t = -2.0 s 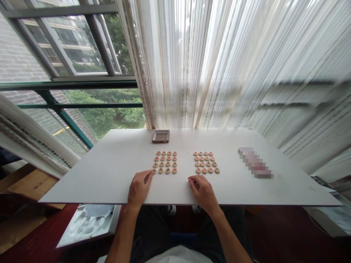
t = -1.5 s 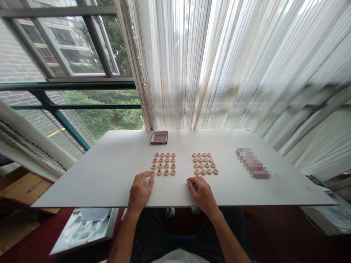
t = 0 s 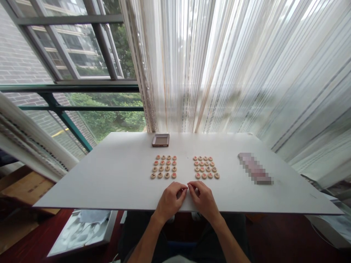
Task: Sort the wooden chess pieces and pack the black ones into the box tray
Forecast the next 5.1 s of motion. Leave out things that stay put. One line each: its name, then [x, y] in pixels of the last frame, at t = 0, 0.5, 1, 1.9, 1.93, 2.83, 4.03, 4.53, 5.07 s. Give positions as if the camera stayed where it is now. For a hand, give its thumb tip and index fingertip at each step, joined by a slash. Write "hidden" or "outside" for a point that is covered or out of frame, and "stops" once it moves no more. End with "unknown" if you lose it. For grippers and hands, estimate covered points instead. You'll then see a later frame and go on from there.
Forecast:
white box tray: [161, 140] [161, 140] [162, 139] [184, 130] [184, 131] [181, 137] [183, 137] [190, 164] [187, 196]
brown printed box lid: [160, 145] [160, 145] [164, 144] [184, 135] [184, 135] [187, 137] [203, 135] [209, 136] [206, 137]
left hand: [185, 190]/[189, 190] [185, 188]/[188, 188] [169, 145]/[169, 141] [183, 140]/[184, 135] [182, 139]/[182, 133] [176, 133]/[175, 135] [177, 134]/[175, 133] [180, 160]/[183, 154] [179, 185]/[179, 179]
right hand: [191, 187]/[187, 187] [215, 167]/[212, 164] [187, 150]/[186, 141] unknown

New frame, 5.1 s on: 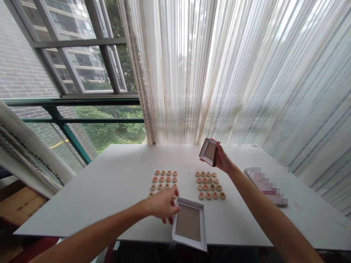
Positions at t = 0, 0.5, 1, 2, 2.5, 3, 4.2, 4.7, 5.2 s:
white box tray: [189, 223] [189, 225] [189, 225] [189, 225] [189, 225] [189, 225] [189, 223] [189, 225] [186, 230]
brown printed box lid: [209, 152] [203, 155] [189, 158] [190, 154] [189, 155] [188, 159] stops
left hand: [179, 209]/[179, 199] [186, 175]/[186, 174] [184, 161]/[185, 160] [189, 165]/[183, 148] [188, 164]/[186, 154] [186, 166]/[184, 156] [179, 232]/[179, 220] [180, 231]/[179, 219] [179, 225]/[178, 218]
right hand: [216, 142]/[210, 140] [200, 156]/[198, 142] [186, 176]/[187, 148] [196, 148]/[199, 144] [192, 153]/[192, 151] [194, 157]/[193, 152] [202, 239]/[199, 223] [204, 223]/[201, 213] [232, 191]/[220, 184]

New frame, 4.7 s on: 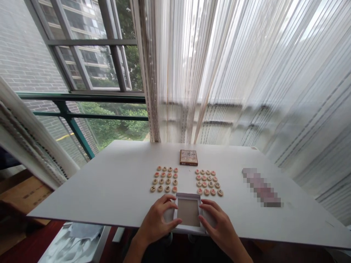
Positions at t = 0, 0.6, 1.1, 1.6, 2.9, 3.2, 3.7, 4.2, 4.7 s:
round wooden chess piece with black character: [217, 186] [217, 186] [226, 186] [231, 185] [187, 201] [185, 203] stops
left hand: [180, 220]/[179, 210] [178, 215]/[178, 209] [177, 212]/[177, 208] [177, 211]/[176, 207] [184, 203]/[183, 199] [185, 205]/[185, 200] [185, 205]/[186, 200] [185, 203]/[188, 200] [185, 205]/[187, 206]
right hand: [202, 215]/[199, 206] [229, 188]/[218, 181] [227, 188]/[227, 183] [229, 185]/[232, 182] [190, 206]/[187, 197] [189, 208]/[184, 200] [189, 206]/[184, 200] [189, 207]/[184, 200] [189, 205]/[184, 205]

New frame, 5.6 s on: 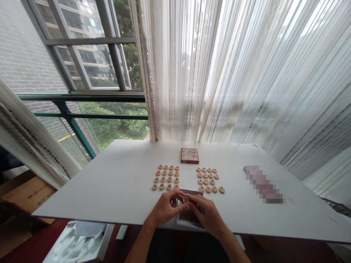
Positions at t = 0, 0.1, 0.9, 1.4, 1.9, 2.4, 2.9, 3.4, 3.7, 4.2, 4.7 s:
round wooden chess piece with black character: [186, 200] [185, 199] [181, 195] [184, 195] [180, 200] [180, 197] stops
left hand: [187, 205]/[186, 197] [187, 205]/[187, 196] [183, 201]/[181, 195] [186, 202]/[184, 193] [177, 206]/[178, 206] [176, 208]/[178, 207] [176, 207]/[177, 207] [176, 207]/[178, 205] stops
right hand: [191, 203]/[185, 194] [191, 203]/[185, 195] [195, 198]/[192, 197] [186, 197]/[184, 195] [182, 199]/[178, 200] [182, 196]/[181, 199] [183, 200]/[181, 201] [184, 200]/[179, 198] [184, 200]/[178, 198] [182, 198]/[181, 200] [185, 198]/[181, 200]

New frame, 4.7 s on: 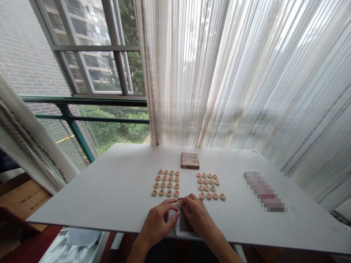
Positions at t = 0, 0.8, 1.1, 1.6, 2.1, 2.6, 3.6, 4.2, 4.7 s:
right hand: [186, 205]/[181, 207] [183, 205]/[182, 209] [183, 206]/[182, 209] [185, 205]/[180, 208] [183, 204]/[180, 207] [182, 204]/[181, 207] [183, 204]/[182, 207] [185, 205]/[182, 207] [202, 200]/[201, 201]

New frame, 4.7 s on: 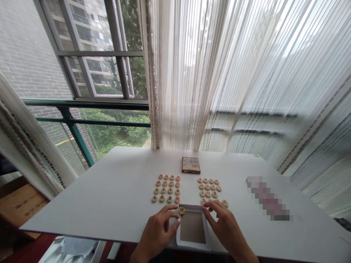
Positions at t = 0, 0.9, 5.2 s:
right hand: [204, 208]/[203, 209] [219, 217]/[219, 219] unknown

